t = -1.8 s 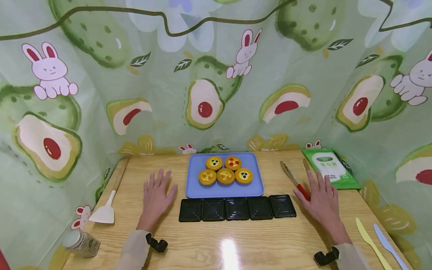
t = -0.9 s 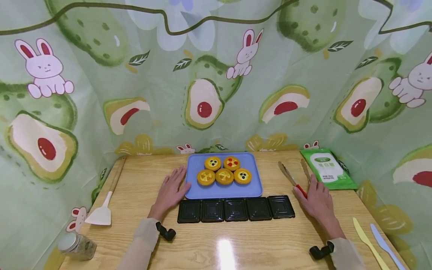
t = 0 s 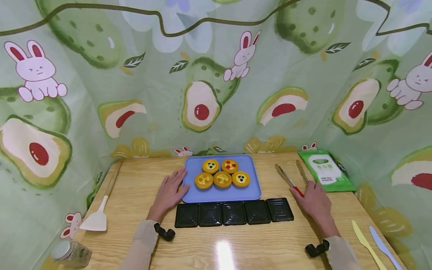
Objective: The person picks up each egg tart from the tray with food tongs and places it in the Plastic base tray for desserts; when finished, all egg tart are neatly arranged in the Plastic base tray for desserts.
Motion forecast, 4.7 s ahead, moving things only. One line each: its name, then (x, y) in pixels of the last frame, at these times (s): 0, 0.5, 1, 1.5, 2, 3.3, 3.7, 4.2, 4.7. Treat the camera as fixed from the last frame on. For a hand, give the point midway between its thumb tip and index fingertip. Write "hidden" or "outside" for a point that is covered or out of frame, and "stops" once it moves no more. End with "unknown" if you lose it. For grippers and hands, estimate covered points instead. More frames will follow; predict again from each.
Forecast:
metal food tongs with red handles: (296, 183) (300, 177) (285, 177) (267, 184) (261, 185) (256, 187) (255, 187) stops
right hand: (299, 187) (302, 186) (289, 182) (272, 187) (267, 190) (261, 193) (262, 193) (262, 192) (264, 189)

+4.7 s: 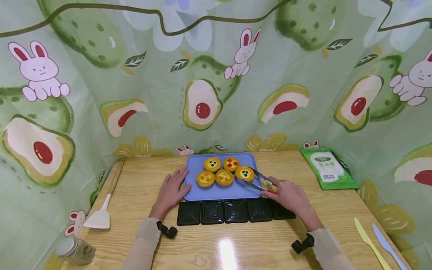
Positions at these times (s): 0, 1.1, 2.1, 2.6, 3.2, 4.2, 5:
metal food tongs with red handles: (259, 182) (259, 182) (237, 190) (228, 200) (213, 208) (209, 213) (209, 213)
egg tart with blueberries: (245, 174) (242, 172) (221, 183) (209, 193) (194, 204) (189, 209) (188, 210)
right hand: (266, 187) (265, 187) (245, 192) (234, 199) (221, 208) (215, 211) (215, 211)

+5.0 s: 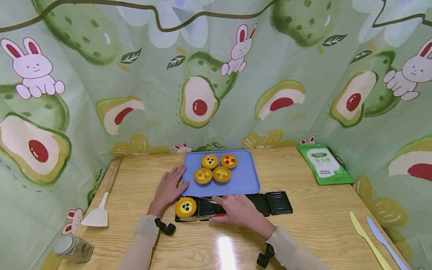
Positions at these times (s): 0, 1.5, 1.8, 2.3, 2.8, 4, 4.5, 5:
metal food tongs with red handles: (207, 209) (226, 185) (235, 179) (241, 179) (238, 180) (235, 183) stops
right hand: (212, 208) (232, 187) (241, 183) (247, 184) (245, 186) (241, 186) stops

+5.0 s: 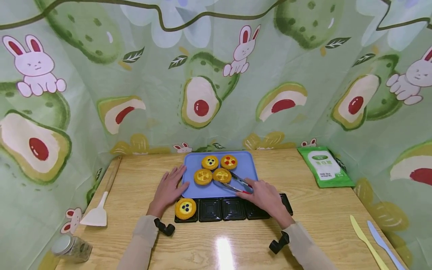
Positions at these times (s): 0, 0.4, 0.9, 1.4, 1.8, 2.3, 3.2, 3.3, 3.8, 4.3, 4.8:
metal food tongs with red handles: (235, 184) (236, 186) (236, 186) (236, 189) (234, 196) (229, 207) (225, 212) (225, 211) (225, 210) (229, 200) (239, 186)
egg tart with yellow fruit: (222, 176) (223, 177) (223, 178) (222, 181) (219, 188) (214, 200) (208, 207) stops
right hand: (242, 190) (243, 191) (244, 192) (244, 195) (241, 197) (236, 209) (233, 213) (233, 213) (233, 212) (239, 207) (246, 192)

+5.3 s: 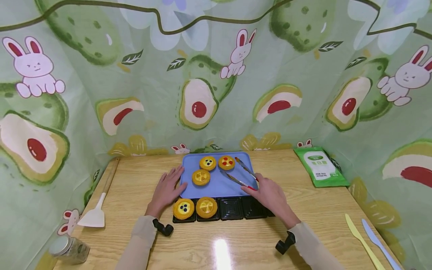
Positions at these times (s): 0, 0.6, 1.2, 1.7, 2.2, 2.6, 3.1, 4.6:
metal food tongs with red handles: (240, 175) (236, 171) (236, 170) (236, 171) (236, 171) (236, 172) (238, 173) (246, 191)
egg tart with red fruit: (227, 163) (227, 163) (227, 163) (227, 163) (226, 162) (226, 163) (227, 163) (231, 179)
right hand: (248, 182) (244, 178) (243, 178) (242, 178) (242, 178) (242, 176) (243, 178) (251, 194)

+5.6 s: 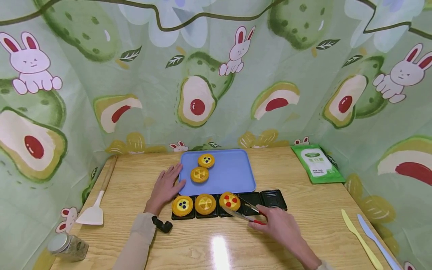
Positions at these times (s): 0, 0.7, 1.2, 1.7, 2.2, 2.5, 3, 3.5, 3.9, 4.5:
metal food tongs with red handles: (245, 211) (243, 203) (243, 190) (242, 180) (239, 171) (235, 170) (226, 168) (221, 166) stops
right hand: (252, 215) (252, 206) (254, 201) (252, 192) (249, 182) (245, 178) (236, 176) (229, 173) stops

